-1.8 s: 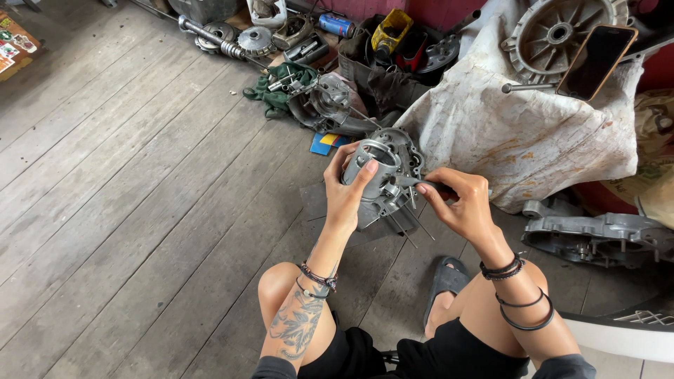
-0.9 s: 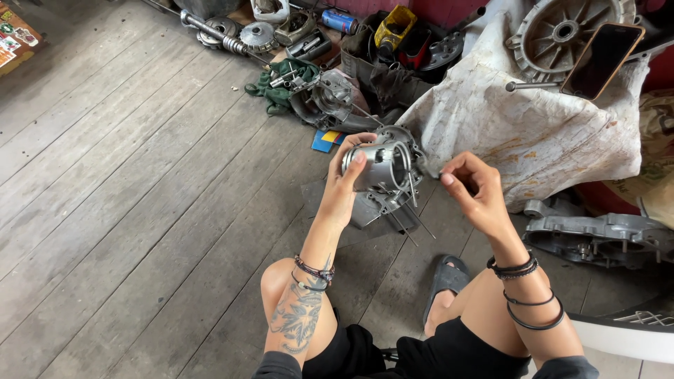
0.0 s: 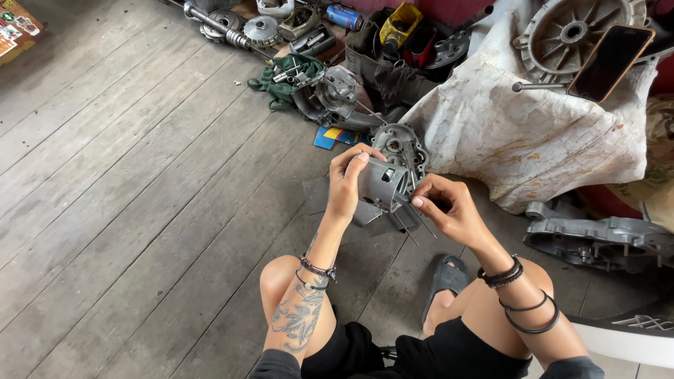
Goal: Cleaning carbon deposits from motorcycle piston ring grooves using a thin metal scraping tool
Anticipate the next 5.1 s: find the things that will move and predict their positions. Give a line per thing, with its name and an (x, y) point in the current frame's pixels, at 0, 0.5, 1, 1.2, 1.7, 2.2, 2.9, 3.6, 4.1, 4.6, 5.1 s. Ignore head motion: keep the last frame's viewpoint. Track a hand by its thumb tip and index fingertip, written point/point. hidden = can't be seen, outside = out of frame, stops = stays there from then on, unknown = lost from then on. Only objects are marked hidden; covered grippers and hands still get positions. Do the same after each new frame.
silver motorcycle piston: (380, 183) (381, 186) (375, 176) (381, 174) (384, 177) (388, 175) (364, 175) (360, 170) (368, 175) (387, 187) (388, 190)
thin dark gray scraping strip: (425, 200) (417, 194) (414, 190) (428, 179) (427, 187) (432, 192) (441, 177) (419, 190) (421, 193) (429, 200) (434, 198)
left hand: (367, 151)/(375, 173) (371, 156)/(388, 167) (356, 151)/(381, 156) (366, 153)/(383, 155) (366, 154)/(386, 157) (375, 161)/(382, 157) (333, 150)/(365, 150) (332, 146)/(360, 146) (346, 153)/(369, 152) (385, 167)/(387, 166) (387, 174)/(391, 169)
right hand: (411, 198)/(412, 200) (414, 196)/(417, 192) (415, 191)/(417, 191) (421, 179)/(427, 180) (420, 186)/(425, 189) (416, 190)/(420, 189) (443, 176)/(437, 175) (421, 191)/(416, 189) (427, 192)/(419, 188) (415, 202)/(414, 199) (423, 201)/(421, 201)

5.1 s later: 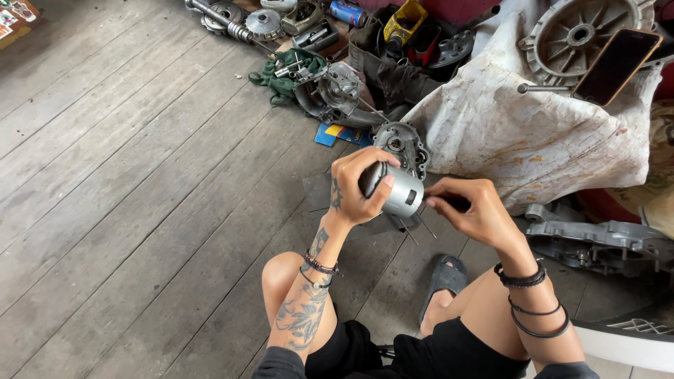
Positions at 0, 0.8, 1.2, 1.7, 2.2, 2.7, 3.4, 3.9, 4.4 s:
silver motorcycle piston: (395, 189) (384, 188) (385, 179) (380, 180) (381, 176) (380, 177) (380, 178) (377, 173) (373, 183)
thin dark gray scraping strip: (440, 198) (437, 210) (443, 180) (432, 198) (442, 184) (432, 184) (436, 184) (423, 200) (427, 209)
left hand: (395, 173)/(398, 168) (381, 173)/(381, 163) (376, 166)/(374, 158) (372, 162)/(370, 156) (365, 149)/(373, 155) (367, 151)/(374, 154) (364, 148)/(375, 158) (357, 148)/(380, 150) (361, 167)/(369, 157)
right hand: (429, 201)/(426, 201) (424, 214)/(425, 218) (442, 184)/(443, 183) (425, 199)/(426, 196) (440, 183)/(442, 185) (434, 186)/(438, 190) (441, 186)/(447, 191) (432, 198)/(424, 193) (418, 211)/(419, 216)

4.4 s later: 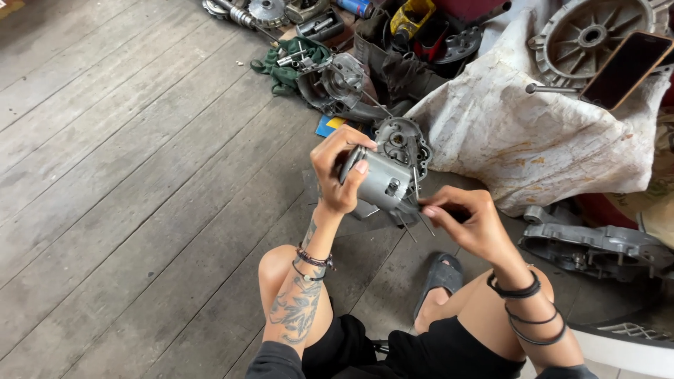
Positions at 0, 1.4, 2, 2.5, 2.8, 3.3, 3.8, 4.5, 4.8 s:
silver motorcycle piston: (379, 179) (387, 169) (384, 169) (393, 173) (391, 171) (379, 169) (371, 167) (377, 173) (378, 173)
thin dark gray scraping strip: (432, 207) (477, 166) (441, 185) (472, 172) (462, 172) (428, 191) (443, 178) (419, 206) (418, 207)
left hand: (368, 162)/(375, 152) (366, 140)/(377, 150) (365, 138)/(383, 146) (380, 146)/(381, 157) (378, 144)/(378, 153) (366, 139)/(374, 142) (347, 140)/(371, 141) (356, 146)/(380, 146) (358, 141)/(378, 145)
right hand: (423, 208)/(423, 214) (464, 164)/(478, 167) (437, 187)/(435, 178) (457, 166)/(461, 169) (446, 169)/(450, 172) (427, 192)/(427, 190) (441, 182)/(444, 181) (417, 209)/(429, 230) (420, 208)/(421, 234)

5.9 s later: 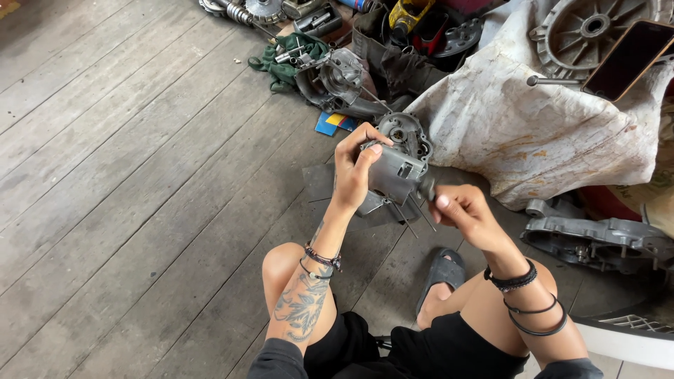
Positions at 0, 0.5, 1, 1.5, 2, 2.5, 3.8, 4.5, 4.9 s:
thin dark gray scraping strip: (432, 195) (435, 193) (426, 210) (421, 221) (416, 229) (422, 226) (420, 211) (440, 196) (442, 193)
left hand: (380, 148)/(394, 149) (388, 156)/(384, 145) (396, 170)/(377, 148) (405, 178)/(393, 159) (398, 182)/(388, 161) (398, 184)/(388, 162) (379, 174)/(379, 149) (382, 183)/(378, 150) (389, 189)/(388, 164)
right hand: (436, 198)/(435, 223) (439, 194)/(441, 202) (425, 194)/(421, 208) (420, 203)/(412, 221) (412, 209)/(404, 230) (418, 212)/(410, 231) (415, 201)/(414, 219) (441, 186)/(430, 205) (442, 187)/(434, 207)

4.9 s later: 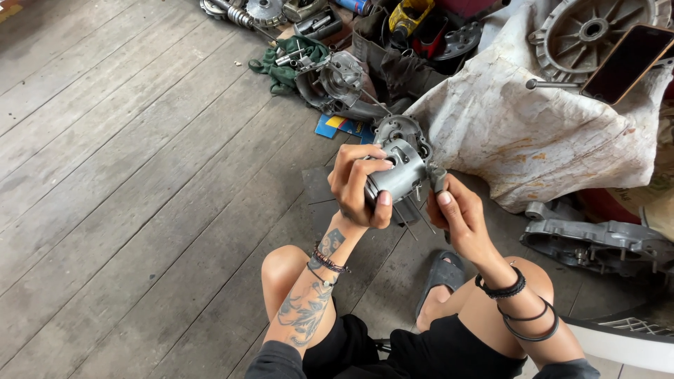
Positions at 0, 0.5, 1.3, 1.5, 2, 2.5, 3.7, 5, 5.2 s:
thin dark gray scraping strip: (441, 197) (440, 189) (436, 188) (436, 188) (448, 200) (439, 201) (429, 203) (418, 205) (423, 199)
left hand: (389, 194)/(388, 168) (399, 198)/(398, 171) (402, 200)/(397, 174) (402, 200)/(397, 174) (404, 200)/(401, 173) (405, 197)/(398, 171) (405, 196)/(398, 172) (400, 198)/(393, 172) (400, 198)/(393, 171)
right hand: (441, 191)/(433, 211) (445, 189)/(438, 208) (441, 191)/(436, 212) (441, 191)/(436, 212) (451, 186)/(442, 209) (438, 185)/(430, 211) (430, 195)/(427, 223) (423, 199)/(423, 229) (425, 198)/(425, 226)

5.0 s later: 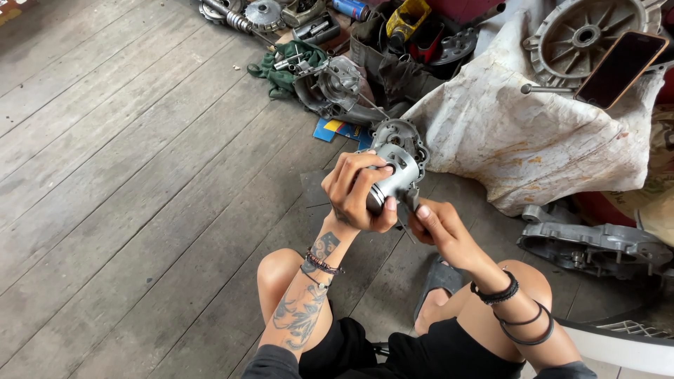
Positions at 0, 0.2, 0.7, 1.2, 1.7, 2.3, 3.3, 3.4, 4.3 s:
thin dark gray scraping strip: (415, 208) (420, 202) (432, 199) (417, 206) (429, 199) (440, 204) (434, 205) (421, 208) (437, 203)
left hand: (396, 201)/(389, 175) (396, 201)/(390, 175) (396, 201)/(390, 175) (396, 201)/(390, 175) (398, 202)/(391, 175) (405, 206)/(401, 181) (401, 211)/(393, 190) (401, 211)/(392, 191) (406, 211)/(397, 192)
right hand: (420, 203)/(420, 232) (422, 201)/(421, 229) (432, 190)/(430, 216) (418, 204)/(421, 232) (431, 192)/(430, 221) (436, 186)/(434, 213) (433, 188)/(432, 217) (423, 205)/(428, 233) (434, 185)/(434, 214)

